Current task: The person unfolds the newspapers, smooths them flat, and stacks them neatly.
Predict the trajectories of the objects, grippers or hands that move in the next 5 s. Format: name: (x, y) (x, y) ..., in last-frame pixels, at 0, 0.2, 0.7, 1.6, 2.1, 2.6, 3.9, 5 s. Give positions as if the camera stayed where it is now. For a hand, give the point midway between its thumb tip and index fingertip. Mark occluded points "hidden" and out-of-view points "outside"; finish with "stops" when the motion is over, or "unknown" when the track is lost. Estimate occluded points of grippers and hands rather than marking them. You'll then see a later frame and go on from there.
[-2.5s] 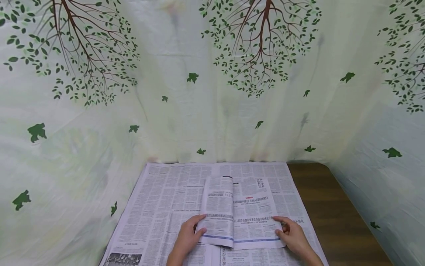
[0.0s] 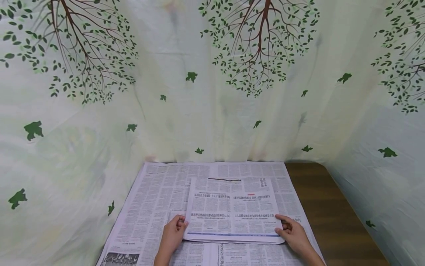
newspaper with color pictures: (232, 211) (232, 211) (232, 211) (234, 213) (234, 212) (233, 214) (231, 219) (236, 226)

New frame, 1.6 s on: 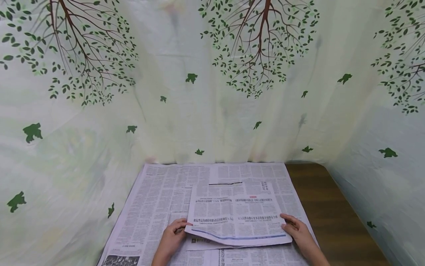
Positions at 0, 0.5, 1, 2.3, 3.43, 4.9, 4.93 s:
newspaper with color pictures: (235, 214) (235, 214) (233, 215) (232, 221) (237, 228) (240, 221) (240, 220)
left hand: (186, 226) (183, 224) (181, 223) (182, 225) (182, 216) (192, 200) (192, 200)
right hand: (275, 219) (276, 219) (275, 220) (272, 224) (273, 217) (273, 207) (273, 207)

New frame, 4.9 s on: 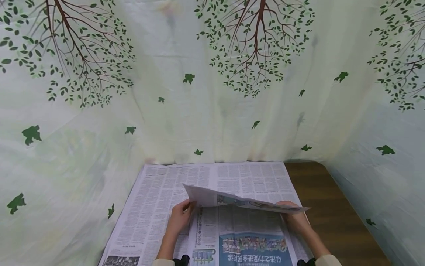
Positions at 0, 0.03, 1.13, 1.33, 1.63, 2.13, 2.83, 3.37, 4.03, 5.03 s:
newspaper with color pictures: (239, 220) (239, 219) (239, 210) stops
left hand: (191, 200) (191, 200) (190, 202) (190, 201) (190, 200) (190, 199) (189, 198) (191, 202) (196, 206) (200, 209)
right hand: (272, 205) (272, 205) (272, 206) (272, 207) (272, 206) (272, 205) (273, 205) (272, 205) (273, 207) (276, 214)

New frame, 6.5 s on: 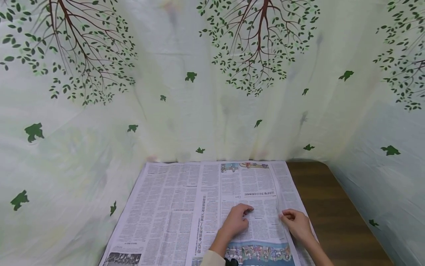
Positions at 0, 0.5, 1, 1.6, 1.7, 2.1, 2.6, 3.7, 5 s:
left hand: (243, 214) (251, 213) (261, 212) (264, 211) (263, 211) (267, 212) (269, 215) (273, 209) (267, 214)
right hand: (275, 214) (270, 214) (267, 215) (265, 216) (265, 216) (271, 215) (277, 218) (275, 219) (273, 220)

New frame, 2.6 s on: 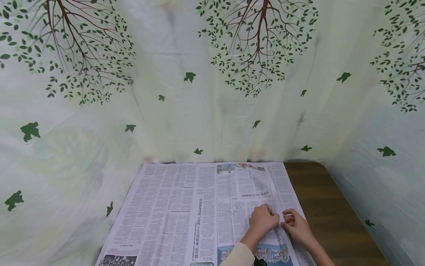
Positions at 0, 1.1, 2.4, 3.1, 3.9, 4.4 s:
newspaper with color pictures: (236, 211) (237, 211) (238, 211) (241, 212) (245, 212) (246, 212)
left hand: (267, 216) (271, 210) (265, 214) (254, 213) (241, 212) (228, 211)

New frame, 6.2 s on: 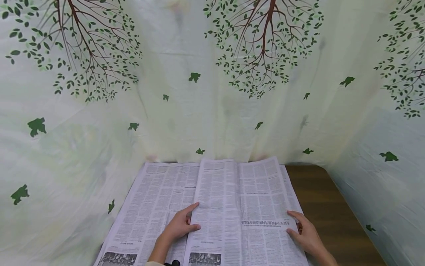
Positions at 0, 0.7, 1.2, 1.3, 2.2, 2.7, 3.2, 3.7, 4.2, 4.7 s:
newspaper with color pictures: (242, 212) (237, 212) (235, 212) (234, 212) (224, 212) (219, 213) (217, 213) (214, 213) (212, 213) hidden
left hand: (194, 214) (184, 216) (176, 216) (174, 216) (153, 220) (144, 222) (136, 225) (125, 226) (116, 226) unknown
right hand: (281, 220) (282, 220) (285, 221) (286, 221) (290, 222) stops

